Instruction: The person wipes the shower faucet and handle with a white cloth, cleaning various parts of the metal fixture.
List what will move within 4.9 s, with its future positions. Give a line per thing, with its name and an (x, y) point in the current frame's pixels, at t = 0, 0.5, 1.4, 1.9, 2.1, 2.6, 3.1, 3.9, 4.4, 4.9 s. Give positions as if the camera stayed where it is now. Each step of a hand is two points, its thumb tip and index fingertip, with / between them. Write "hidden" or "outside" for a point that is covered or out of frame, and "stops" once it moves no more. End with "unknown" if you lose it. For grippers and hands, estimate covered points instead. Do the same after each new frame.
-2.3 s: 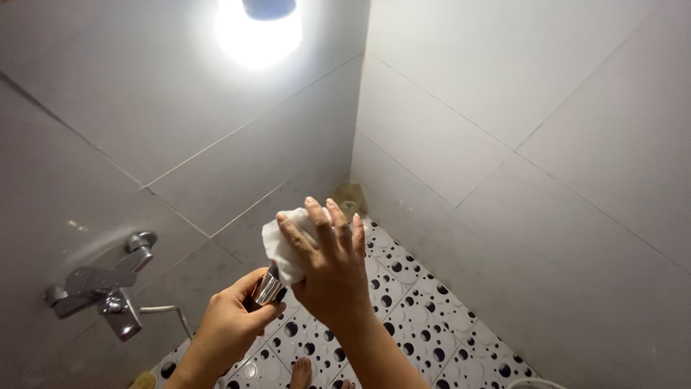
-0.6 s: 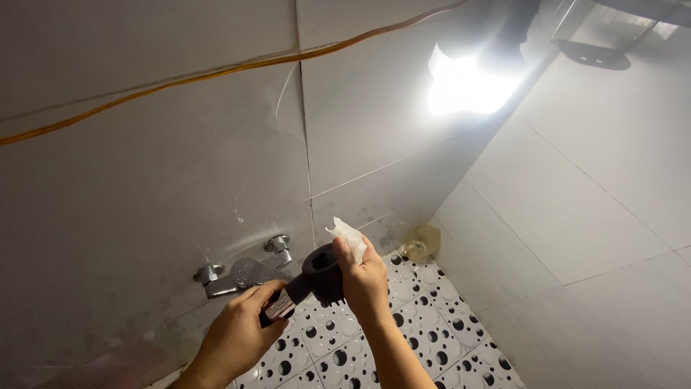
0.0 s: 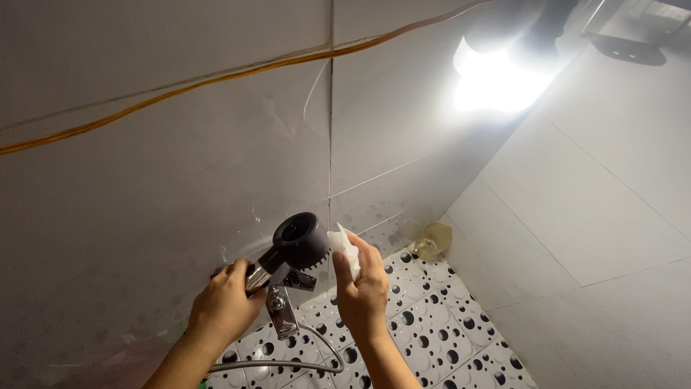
white cloth: (343, 249) (300, 316) (285, 294) (281, 289) (281, 289) (295, 290) (289, 286) (296, 291) (289, 278) (295, 286)
dark purple handheld shower head: (263, 268) (270, 273) (275, 251) (267, 257) (269, 259) stops
left hand: (262, 295)/(247, 281) (272, 289)/(265, 264) (265, 261)/(266, 242) (276, 261)/(257, 245) (275, 269)/(260, 252) (265, 294)/(269, 259) (264, 311)/(275, 278) (267, 315)/(276, 288) (258, 317)/(269, 294) (272, 347)/(286, 294)
right hand: (338, 254)/(347, 238) (321, 327)/(307, 299) (310, 315)/(293, 289) (309, 313)/(291, 286) (308, 313)/(291, 284) (322, 318)/(304, 291) (322, 312)/(298, 279) (314, 336)/(302, 284) (304, 318)/(277, 279) (318, 344)/(293, 298)

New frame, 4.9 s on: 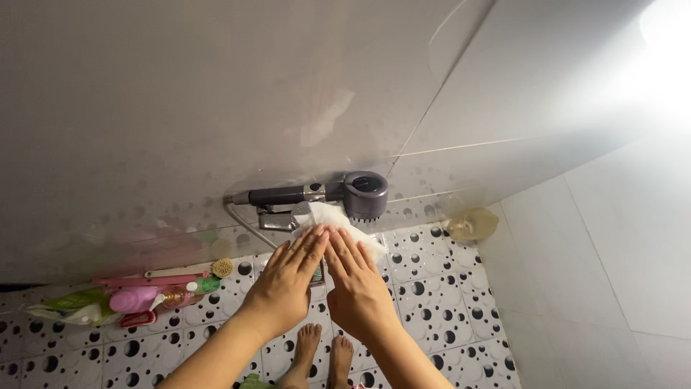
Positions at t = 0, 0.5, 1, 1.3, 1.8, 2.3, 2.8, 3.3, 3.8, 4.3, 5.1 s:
white cloth: (333, 227) (319, 215) (324, 211) (322, 213) (316, 197) (314, 202) (324, 212) (318, 205) (320, 206) (323, 212) (312, 202)
left hand: (293, 277)/(322, 231) (285, 245)/(309, 203) (282, 239)/(309, 190) (273, 267)/(303, 209) (279, 227)/(306, 183) (284, 233)/(306, 196) (278, 246)/(307, 212) (275, 225)/(309, 193) (282, 235)/(305, 202) (299, 257)/(312, 221) (304, 235)/(314, 200)
right hand: (340, 290)/(329, 237) (315, 257)/(313, 214) (316, 242)/(316, 198) (319, 269)/(313, 223) (320, 235)/(318, 189) (313, 250)/(314, 202) (314, 267)/(324, 224) (314, 241)/(320, 199) (314, 258)/(320, 210) (337, 260)/(323, 216) (324, 246)/(322, 203)

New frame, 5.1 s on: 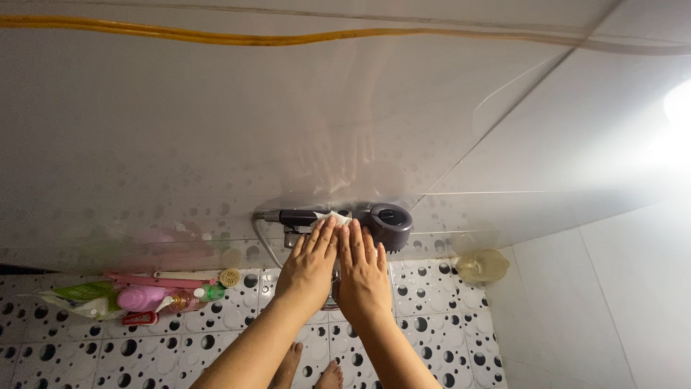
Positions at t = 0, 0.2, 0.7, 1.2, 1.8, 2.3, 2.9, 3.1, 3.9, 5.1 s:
white cloth: (336, 224) (342, 240) (334, 224) (340, 231) (351, 253) (340, 227) (343, 233) (342, 231) (350, 246) (382, 285)
chrome faucet lever: hidden hidden hidden hidden (318, 234) (318, 234) (318, 234) (318, 234) (318, 234) (342, 247)
left hand: (325, 255)/(338, 221) (309, 281)/(332, 240) (306, 258)/(331, 222) (303, 263)/(331, 229) (310, 301)/(341, 263) (314, 254)/(329, 219) (320, 271)/(341, 236) (308, 255)/(330, 220) (308, 282)/(337, 248) (332, 269)/(348, 229)
right hand: (344, 269)/(347, 226) (356, 301)/(351, 250) (339, 275)/(343, 228) (343, 288)/(343, 238) (353, 332)/(356, 268) (338, 271)/(341, 223) (348, 302)/(354, 246) (331, 276)/(338, 228) (348, 314)/(349, 258) (393, 281)/(390, 278)

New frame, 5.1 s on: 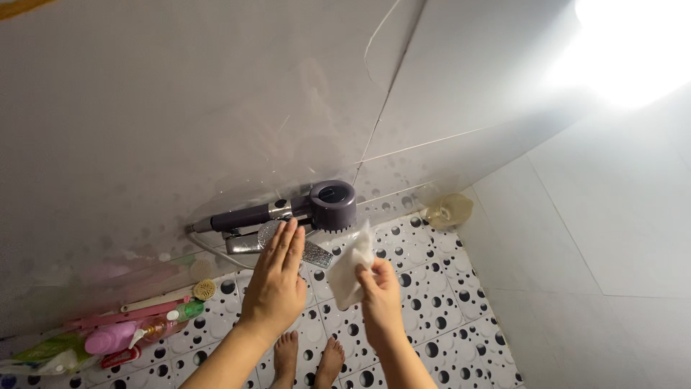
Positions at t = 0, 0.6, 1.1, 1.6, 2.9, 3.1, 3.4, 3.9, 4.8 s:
white cloth: (351, 270) (280, 307) (274, 321) (299, 273) (301, 273) (314, 267) (316, 269) (295, 281) (308, 290)
chrome faucet lever: (298, 245) (282, 247) (273, 250) (267, 255) (267, 255) (271, 250) (275, 250) stops
left hand: (293, 270)/(297, 226) (266, 276)/(288, 254) (252, 267)/(245, 242) (272, 324)/(277, 290) (238, 317)/(233, 308) (246, 308)/(237, 288) (258, 296)/(251, 270) (254, 285)/(253, 262) (257, 287)/(256, 263)
right hand: (360, 264)/(358, 261) (288, 286)/(281, 286) (273, 298)/(275, 295) (291, 303)/(300, 271) (291, 293)/(277, 271) (285, 288)/(278, 265) (288, 292)/(283, 270) (291, 326)/(283, 305) (295, 326)/(285, 310)

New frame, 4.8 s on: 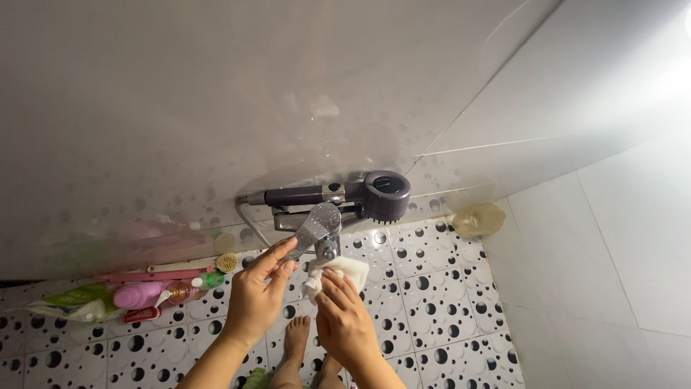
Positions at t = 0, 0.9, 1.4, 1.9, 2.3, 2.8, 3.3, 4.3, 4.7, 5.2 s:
white cloth: (340, 274) (319, 218) (315, 250) (312, 234) (306, 256) (319, 199) (315, 195) (321, 216) (322, 200) (321, 245)
chrome faucet lever: (312, 230) (297, 244) (319, 227) (318, 218) stops
left hand: (292, 264)/(294, 240) (280, 264)/(291, 255) (303, 287)/(315, 273) (309, 286)/(325, 280) (300, 313)/(261, 273) (329, 243)/(317, 209) (318, 239)/(312, 207) (333, 292)/(319, 229) (335, 257)/(318, 209) (350, 331)/(322, 265)
right hand: (323, 308)/(315, 291) (298, 254)/(307, 226) (297, 293)/(297, 264) (300, 268)/(307, 242) (315, 283)/(307, 259) (307, 246)/(316, 207) (302, 248)/(313, 206) (305, 283)/(322, 235) (305, 262)/(320, 212) (321, 318)/(328, 267)

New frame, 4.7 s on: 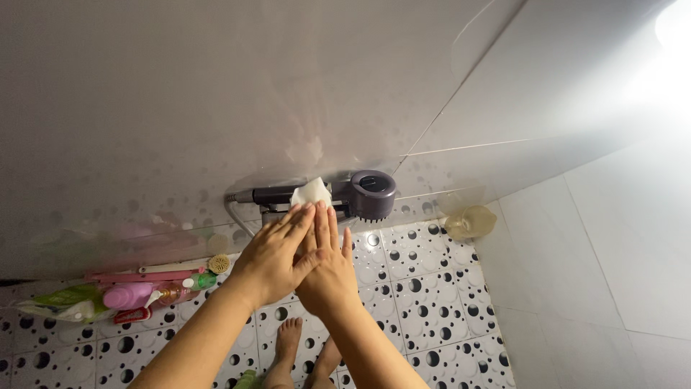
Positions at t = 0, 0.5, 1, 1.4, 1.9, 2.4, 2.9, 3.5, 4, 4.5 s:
white cloth: (312, 197) (312, 241) (317, 213) (311, 219) (244, 226) (275, 215) (270, 216) (272, 238) (261, 228) (283, 252)
left hand: (324, 252)/(309, 205) (338, 325)/(312, 261) (330, 242)/(316, 206) (316, 238)/(300, 208) (243, 239)/(248, 234) (278, 242)/(277, 219) (283, 244)/(279, 221) (271, 260)/(276, 237) (261, 239)/(268, 226) (295, 266)/(307, 274)
right hand: (296, 258)/(311, 209) (311, 313)/(318, 262) (362, 279)/(351, 261) (345, 266)/(335, 249) (326, 257)/(319, 237) (298, 261)/(297, 225) (304, 268)/(297, 226) (299, 264)/(297, 227) (299, 263)/(299, 226) (304, 269)/(301, 229)

